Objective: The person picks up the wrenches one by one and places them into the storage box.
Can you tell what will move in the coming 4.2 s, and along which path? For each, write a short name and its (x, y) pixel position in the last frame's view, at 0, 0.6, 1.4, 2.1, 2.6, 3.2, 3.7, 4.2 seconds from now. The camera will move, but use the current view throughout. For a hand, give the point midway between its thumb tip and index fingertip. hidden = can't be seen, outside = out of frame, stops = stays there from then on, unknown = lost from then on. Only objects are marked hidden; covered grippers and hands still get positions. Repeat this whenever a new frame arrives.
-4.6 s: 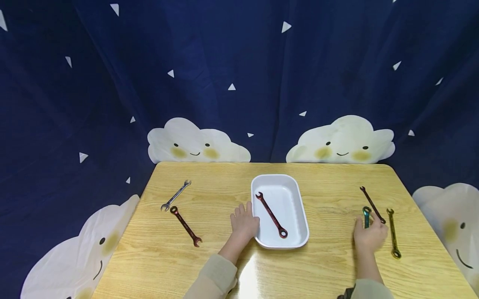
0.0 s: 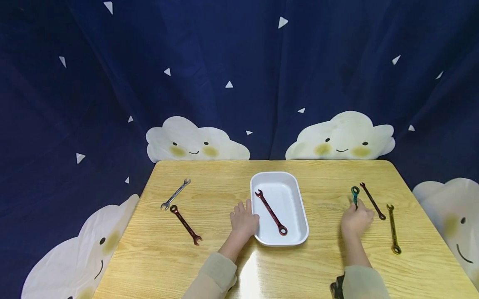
teal combination wrench: (357, 208) (345, 201) (325, 194) (310, 192) (299, 191) (288, 192) (286, 196) (284, 198)
right hand: (358, 202) (345, 194) (325, 187) (309, 184) (298, 183) (288, 185) (285, 187) (281, 190)

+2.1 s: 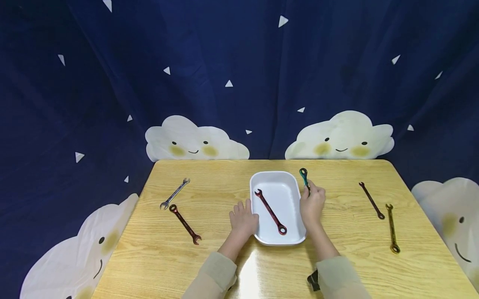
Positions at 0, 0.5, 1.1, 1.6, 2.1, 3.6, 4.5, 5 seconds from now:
teal combination wrench: (309, 191) (298, 190) (288, 192) (286, 195) (284, 198) (282, 205) stops
right hand: (309, 184) (298, 183) (287, 184) (284, 186) (281, 189) (280, 195) stops

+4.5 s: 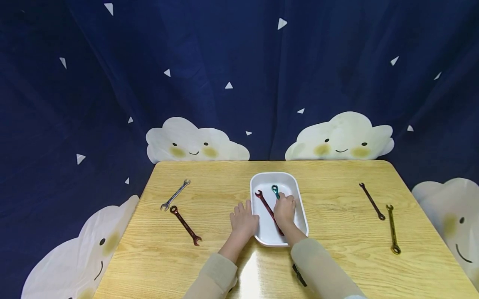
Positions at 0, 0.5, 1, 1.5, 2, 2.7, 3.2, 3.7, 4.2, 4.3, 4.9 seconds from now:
right hand: (280, 197) (280, 197) (280, 195) (282, 193) (291, 190) (313, 188) (331, 188) (346, 188) (361, 189) (363, 190) (369, 191)

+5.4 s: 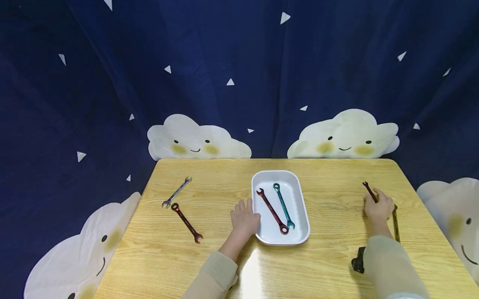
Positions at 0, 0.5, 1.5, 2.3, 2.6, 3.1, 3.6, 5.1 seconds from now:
small dark purple wrench: (376, 200) (375, 200) (368, 201) (367, 203) (367, 202) (364, 200) (360, 197) (339, 184)
right hand: (375, 191) (374, 194) (368, 199) (367, 198) (368, 197) (364, 194) (358, 190) (337, 178)

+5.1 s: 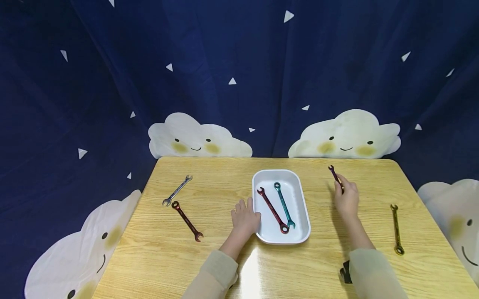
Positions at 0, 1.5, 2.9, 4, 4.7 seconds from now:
small dark purple wrench: (341, 184) (310, 182) (285, 190) (275, 200) (273, 205)
right hand: (338, 178) (307, 176) (282, 184) (273, 193) (272, 200)

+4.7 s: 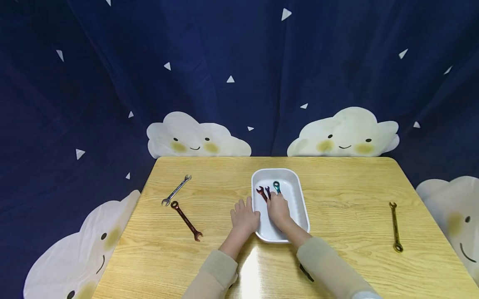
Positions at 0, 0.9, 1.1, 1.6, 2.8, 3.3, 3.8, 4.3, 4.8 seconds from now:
right hand: (271, 199) (270, 199) (269, 199) (269, 199) (277, 191) (290, 188) (305, 189) (323, 189) (343, 193)

